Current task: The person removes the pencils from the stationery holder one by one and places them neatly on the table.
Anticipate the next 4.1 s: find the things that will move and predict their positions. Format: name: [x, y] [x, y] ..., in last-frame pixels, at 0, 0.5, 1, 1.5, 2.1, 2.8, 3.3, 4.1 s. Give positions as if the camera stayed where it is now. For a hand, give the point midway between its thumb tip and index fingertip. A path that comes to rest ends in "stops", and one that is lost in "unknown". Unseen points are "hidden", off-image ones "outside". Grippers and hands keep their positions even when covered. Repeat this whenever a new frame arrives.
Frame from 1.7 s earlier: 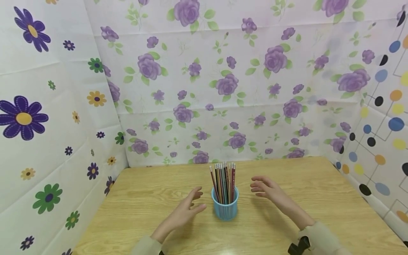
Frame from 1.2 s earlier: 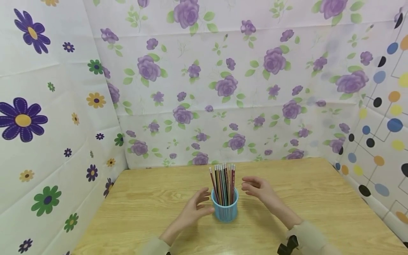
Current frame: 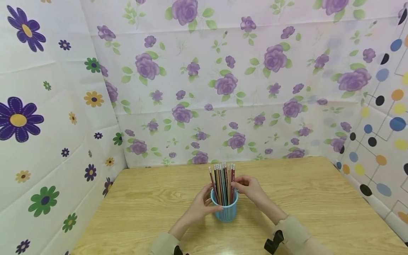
red and black striped pencil: [233, 188] [234, 186] [236, 182] [240, 175] [246, 167] [250, 171] [251, 175] [251, 184]
right hand: [229, 181] [231, 179] [234, 173] [238, 165] [246, 156] [249, 160] [249, 165] [246, 173]

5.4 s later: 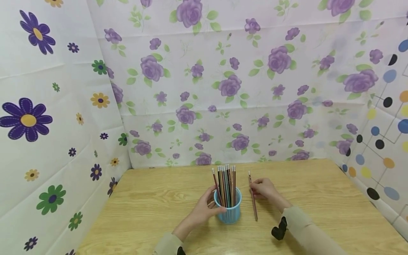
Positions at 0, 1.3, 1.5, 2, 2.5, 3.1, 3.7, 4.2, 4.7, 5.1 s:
right hand: [247, 184] [248, 187] [248, 187] [251, 182] [245, 177] [237, 176] [231, 182] [231, 181] [232, 178] [233, 176]

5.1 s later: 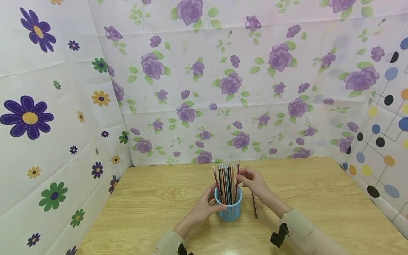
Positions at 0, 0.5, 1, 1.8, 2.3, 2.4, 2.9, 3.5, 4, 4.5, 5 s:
red and black striped pencil: [237, 184] [237, 182] [239, 180] [245, 178] [249, 176] [250, 176] [253, 180] [257, 185] [260, 189] [262, 192] [261, 194]
right hand: [233, 174] [235, 172] [237, 169] [246, 165] [250, 163] [250, 164] [252, 168] [254, 172] [256, 175] [256, 179] [255, 180]

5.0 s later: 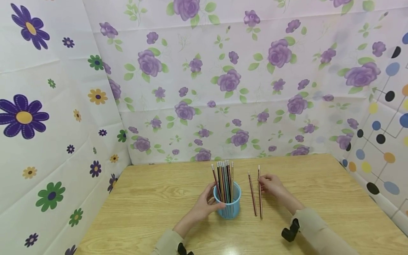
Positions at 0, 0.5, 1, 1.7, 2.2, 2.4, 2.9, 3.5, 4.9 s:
right hand: [255, 178] [252, 180] [252, 180] [252, 180] [252, 180] [252, 181] [252, 180] [249, 173] [229, 176]

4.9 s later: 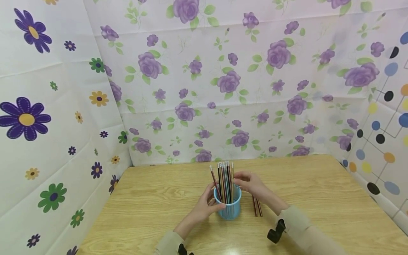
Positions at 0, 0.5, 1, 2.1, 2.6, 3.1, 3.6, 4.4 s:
yellow pencil: [233, 186] [232, 186] [232, 185] [236, 182] [237, 178] [240, 175] [244, 172] [250, 170]
right hand: [230, 177] [227, 179] [229, 179] [233, 171] [235, 167] [238, 163] [243, 160] [247, 158]

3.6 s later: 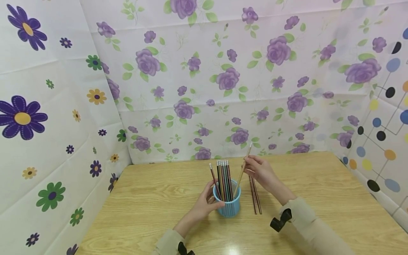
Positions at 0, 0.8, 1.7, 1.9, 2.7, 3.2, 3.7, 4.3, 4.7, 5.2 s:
yellow pencil: [243, 170] [249, 168] [252, 175] [253, 177] [257, 184] [259, 188] [261, 190] [259, 192] stops
right hand: [242, 158] [247, 156] [247, 162] [248, 165] [250, 170] [252, 173] [254, 176] [253, 178] stops

